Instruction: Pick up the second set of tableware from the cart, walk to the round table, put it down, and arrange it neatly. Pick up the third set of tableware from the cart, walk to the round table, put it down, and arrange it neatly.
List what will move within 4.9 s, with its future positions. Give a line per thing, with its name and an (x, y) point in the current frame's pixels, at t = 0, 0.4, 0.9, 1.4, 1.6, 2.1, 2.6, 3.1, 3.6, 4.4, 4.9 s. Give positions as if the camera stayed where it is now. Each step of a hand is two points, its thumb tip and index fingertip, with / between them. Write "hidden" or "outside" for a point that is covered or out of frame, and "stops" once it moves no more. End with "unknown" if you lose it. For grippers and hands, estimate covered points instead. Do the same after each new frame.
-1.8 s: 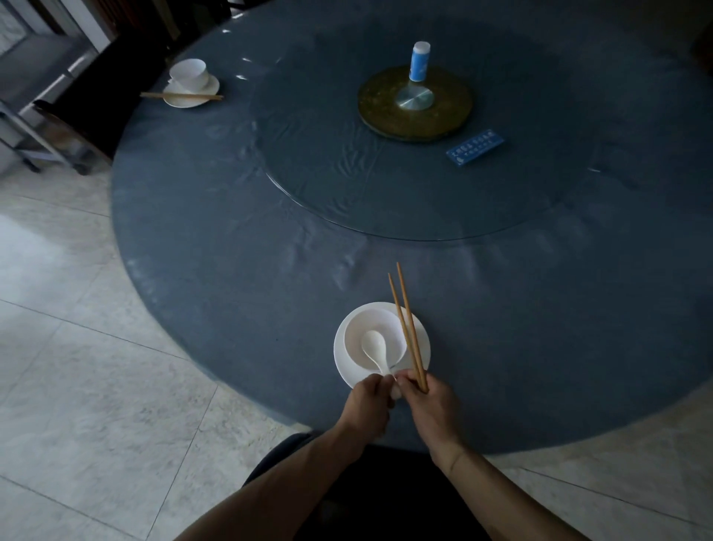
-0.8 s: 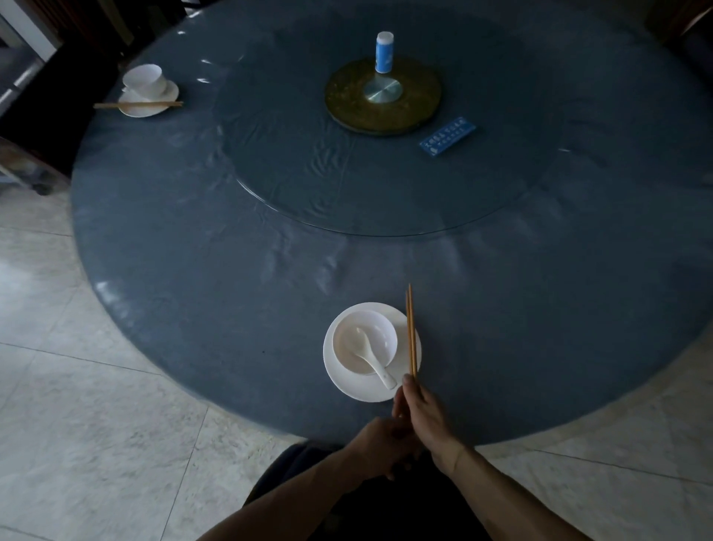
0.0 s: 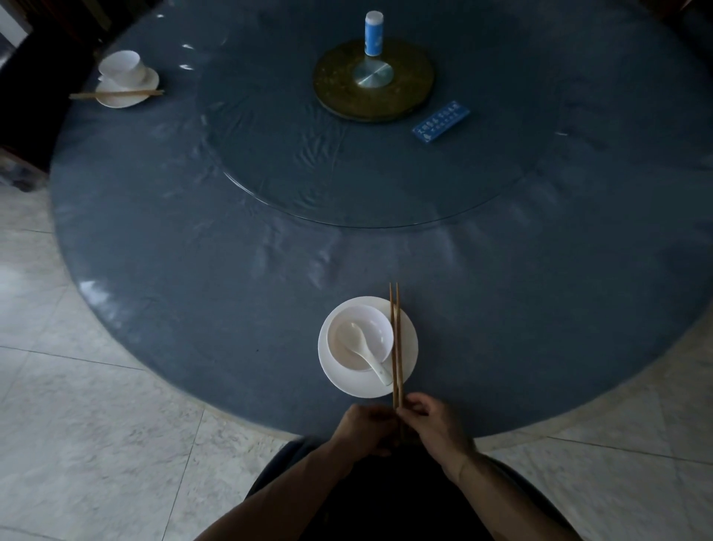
pair of wooden chopsticks: (397, 357) (396, 357) (394, 357) (391, 377) (391, 377) hidden hidden hidden hidden hidden hidden
left hand: (396, 420)/(402, 420) (393, 416)/(399, 419) (384, 414)/(391, 416) (294, 398)/(294, 396) (216, 401)/(214, 393) outside outside outside outside outside outside
right hand: (396, 411)/(399, 405) (393, 408)/(396, 398) (399, 408)/(405, 402) (377, 345)/(379, 337) (275, 364)/(279, 345) outside outside outside outside outside outside

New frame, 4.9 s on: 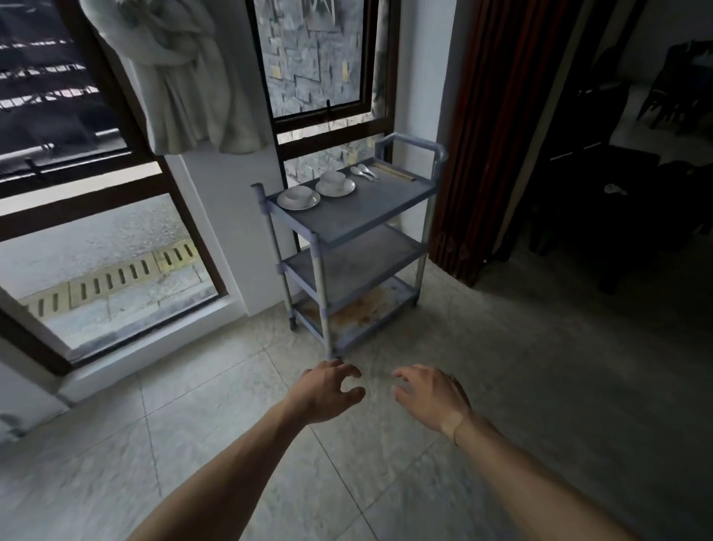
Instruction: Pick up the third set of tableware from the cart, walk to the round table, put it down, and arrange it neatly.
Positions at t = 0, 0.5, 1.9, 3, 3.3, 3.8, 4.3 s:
left hand: (366, 384)/(361, 369) (389, 298)/(386, 292) (369, 204)/(362, 206) (334, 197)/(326, 197) (342, 196)/(333, 197) stops
right hand: (393, 380)/(394, 367) (401, 295)/(403, 291) (389, 189)/(385, 190) (355, 187)/(349, 184) (363, 185)/(358, 182) (363, 176)/(367, 177) (373, 165)/(377, 172)

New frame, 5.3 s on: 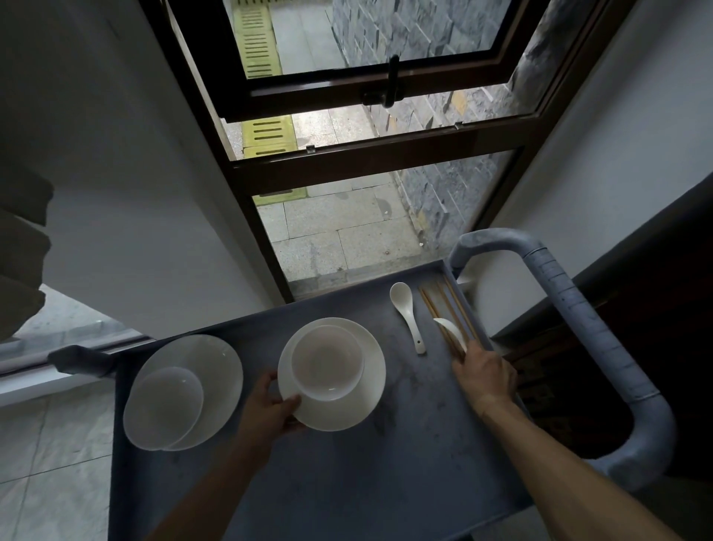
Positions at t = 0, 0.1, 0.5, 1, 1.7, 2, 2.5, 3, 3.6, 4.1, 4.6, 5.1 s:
white plate with bowl: (331, 373) (332, 373) (332, 371) (378, 378) outside outside outside hidden hidden hidden hidden hidden
white ceramic spoon: (451, 334) (449, 332) (440, 337) (476, 362) outside outside hidden hidden hidden hidden hidden hidden
pair of wooden chopsticks: (458, 344) (456, 345) (463, 334) (465, 356) outside outside hidden hidden hidden hidden hidden hidden
left hand: (300, 399)/(290, 375) (301, 399)/(290, 376) (302, 397)/(291, 375) (339, 394)/(335, 365) (513, 513)/(527, 490) outside outside outside unknown
right hand: (456, 353)/(467, 353) (451, 354)/(464, 351) (452, 348)/(462, 351) (458, 370)/(445, 383) outside outside outside unknown

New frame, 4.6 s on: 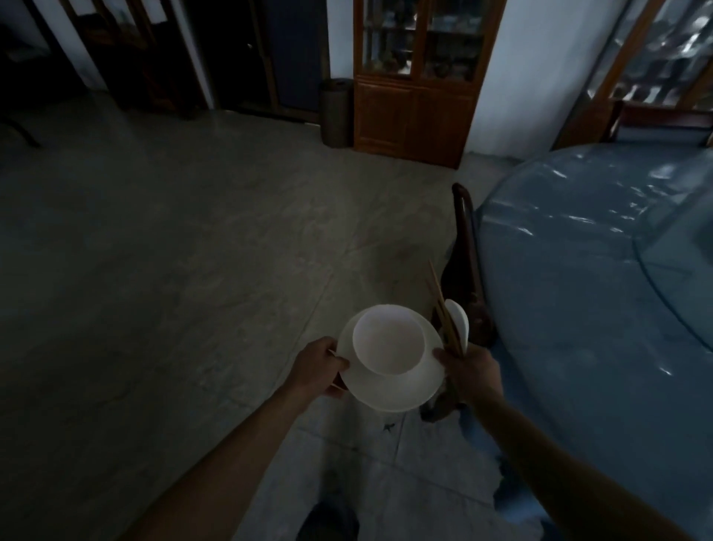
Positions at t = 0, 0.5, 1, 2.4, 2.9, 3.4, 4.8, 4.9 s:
white plate with bowl: (391, 356) (397, 255) (462, 194) (531, 256) (531, 261) (537, 247) stops
white ceramic spoon: (458, 323) (458, 241) (518, 190) (563, 279) (562, 286) (567, 262) (541, 244) (541, 243)
pair of wooden chopsticks: (448, 320) (451, 242) (510, 193) (561, 283) (561, 290) (583, 263) (562, 266) (562, 266)
left hand: (343, 361)/(344, 355) (361, 250)/(365, 245) (431, 187)/(432, 186) (520, 239)/(526, 238) (518, 241)/(524, 240) (538, 229)/(532, 229) (531, 252)/(528, 255) (531, 252)/(529, 255)
right hand: (438, 349)/(440, 353) (436, 253)/(437, 255) (495, 198)/(495, 201) (540, 273)/(535, 272) (541, 279)/(535, 281) (553, 261)/(546, 267) (537, 249)/(538, 251) (539, 249)/(539, 252)

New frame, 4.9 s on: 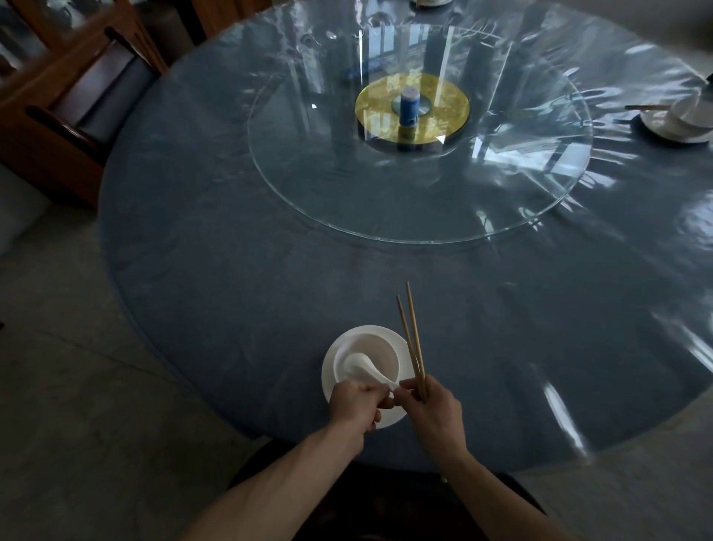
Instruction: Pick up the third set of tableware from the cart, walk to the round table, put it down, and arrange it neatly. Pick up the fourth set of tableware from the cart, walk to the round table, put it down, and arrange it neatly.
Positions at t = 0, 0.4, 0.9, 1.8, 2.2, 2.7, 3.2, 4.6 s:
pair of wooden chopsticks: (417, 357) (431, 361) (428, 381) (400, 391) (398, 390) (399, 390) (401, 375) hidden
left hand: (384, 390)/(388, 396) (394, 395)/(395, 404) (433, 454)/(432, 459) (400, 433)/(397, 450) (397, 436)/(397, 451) (393, 439)/(389, 457) (429, 444)/(423, 443) outside
right hand: (394, 388)/(400, 388) (418, 381)/(418, 388) (418, 384)/(407, 403) (395, 428)/(401, 427) (397, 429)/(395, 428) (398, 428)/(396, 428) (439, 429)/(440, 427) outside

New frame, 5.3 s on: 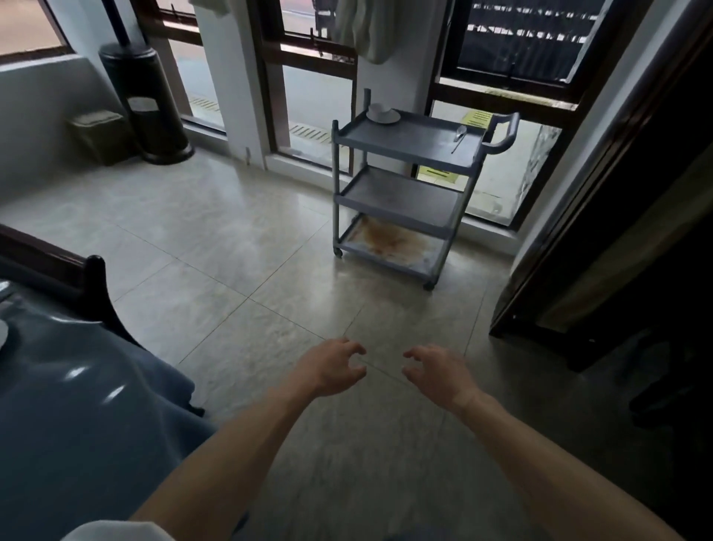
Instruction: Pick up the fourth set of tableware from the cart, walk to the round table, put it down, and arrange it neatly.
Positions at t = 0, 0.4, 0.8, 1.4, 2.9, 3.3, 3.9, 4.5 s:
white plate with bowl: (383, 114) (383, 114) (383, 114) (383, 114) (383, 114) (384, 113) (388, 116) (415, 120)
left hand: (365, 366)/(364, 350) (375, 281)/(374, 271) (388, 217)/(384, 210) (367, 159)/(366, 160) (377, 118)/(374, 120) (371, 115)/(369, 117) (378, 116)/(376, 114) (401, 124)/(406, 118)
right hand: (402, 365)/(403, 353) (393, 281)/(394, 274) (404, 218)/(404, 214) (382, 164)/(383, 163) (402, 116)/(403, 117) (397, 117)/(400, 118) (401, 125)/(405, 122) (423, 131)/(429, 127)

